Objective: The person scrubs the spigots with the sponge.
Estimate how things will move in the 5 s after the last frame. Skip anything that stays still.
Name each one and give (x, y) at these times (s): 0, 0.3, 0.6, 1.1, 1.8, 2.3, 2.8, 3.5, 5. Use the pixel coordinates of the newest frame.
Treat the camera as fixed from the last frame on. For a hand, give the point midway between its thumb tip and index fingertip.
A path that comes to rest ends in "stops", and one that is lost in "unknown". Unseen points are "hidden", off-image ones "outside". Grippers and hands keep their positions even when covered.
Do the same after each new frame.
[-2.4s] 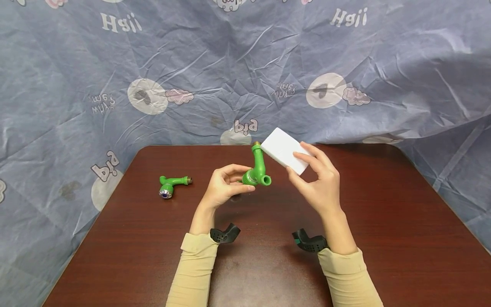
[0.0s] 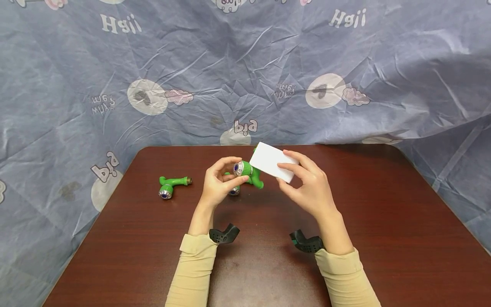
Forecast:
white rectangular sponge: (274, 162) (272, 160) (268, 161) (273, 160) (281, 158) (284, 159) (281, 160) (283, 158) (281, 156)
green plastic spigot: (251, 171) (253, 172) (255, 173) (255, 172) (261, 175) (260, 179) (260, 179) (252, 174) (248, 171)
left hand: (249, 169) (251, 169) (253, 170) (256, 172) (263, 176) (264, 178) (265, 180) (260, 174) (255, 168)

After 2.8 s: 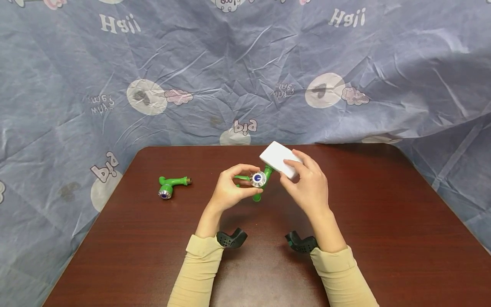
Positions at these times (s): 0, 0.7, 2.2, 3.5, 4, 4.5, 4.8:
white rectangular sponge: (281, 159) (283, 158) (281, 155) (272, 162) stops
green plastic spigot: (260, 179) (252, 174) (248, 170) (250, 178) (256, 178) (258, 177) (252, 175)
left hand: (265, 180) (260, 174) (255, 167) (259, 172) stops

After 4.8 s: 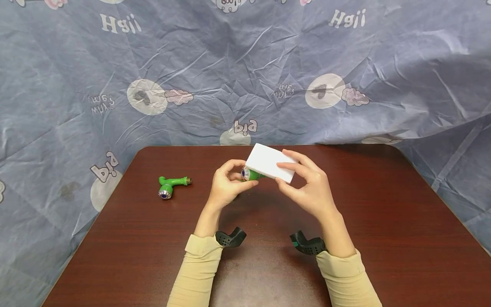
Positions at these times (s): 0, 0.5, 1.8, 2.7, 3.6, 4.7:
white rectangular sponge: (271, 163) (275, 157) (270, 159) (285, 152) (284, 152) (264, 162)
green plastic spigot: (252, 175) (253, 168) (253, 171) (260, 169) (266, 171) (261, 179)
left hand: (257, 175) (255, 171) (253, 170) (253, 166) (256, 173) (260, 175)
right hand: (285, 173) (287, 168) (284, 168) (293, 163) (292, 164) (276, 174)

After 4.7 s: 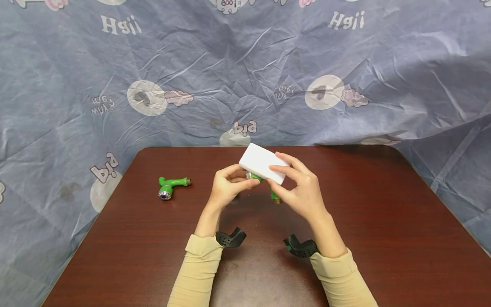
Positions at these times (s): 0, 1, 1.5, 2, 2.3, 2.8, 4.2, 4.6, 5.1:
white rectangular sponge: (264, 163) (283, 155) (262, 163) (282, 155) (279, 154) (277, 159) (288, 156) (281, 157) (277, 158)
green plastic spigot: (261, 179) (262, 169) (248, 172) (258, 162) (256, 160) (249, 155) (250, 155) (252, 157) (250, 161)
left hand: (260, 175) (252, 170) (251, 169) (250, 167) (249, 165) (244, 162) (242, 162) (246, 166) (252, 169)
right hand: (276, 175) (293, 166) (276, 174) (292, 166) (292, 165) (290, 169) (298, 163) (292, 163) (287, 166)

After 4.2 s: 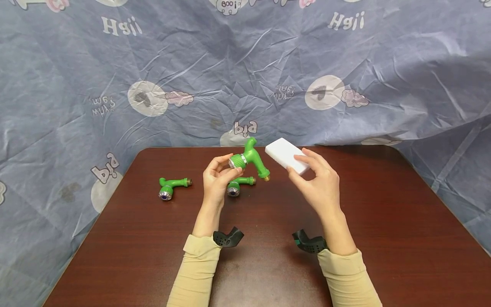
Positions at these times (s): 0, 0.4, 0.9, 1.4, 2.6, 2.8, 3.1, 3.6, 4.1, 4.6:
white rectangular sponge: (288, 156) (281, 158) (277, 159) (277, 159) (293, 151) (286, 149) (286, 151) (290, 150) (295, 148) (296, 148)
green plastic spigot: (250, 155) (253, 157) (251, 161) (249, 161) (252, 159) (254, 162) (255, 165) (250, 163) (227, 157) (208, 158)
left hand: (242, 162) (246, 167) (252, 169) (253, 169) (252, 167) (253, 169) (254, 169) (248, 166) (223, 162) (208, 166)
right hand: (299, 163) (292, 164) (287, 166) (288, 167) (303, 159) (299, 159) (296, 160) (301, 158) (307, 157) (308, 157)

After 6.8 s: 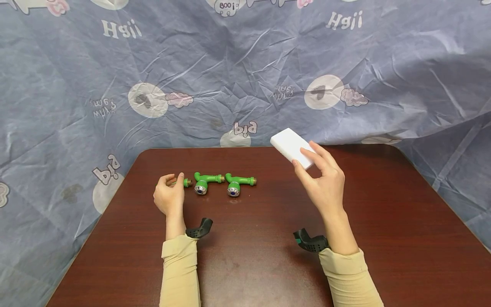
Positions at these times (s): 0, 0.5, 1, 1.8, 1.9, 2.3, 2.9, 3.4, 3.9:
white rectangular sponge: (293, 148) (293, 149) (292, 149) (292, 149) (292, 149) (289, 150) (273, 155) (265, 159) (265, 158)
green plastic spigot: (173, 183) (173, 183) (170, 185) (176, 170) (180, 168) (211, 155) (247, 158) (248, 165) (246, 164)
left hand: (182, 174) (173, 179) (173, 185) (175, 178) (179, 175) (204, 162) (239, 164) (250, 167) (249, 166)
right hand: (305, 157) (304, 157) (304, 157) (305, 157) (304, 157) (301, 158) (284, 165) (278, 169) (278, 167)

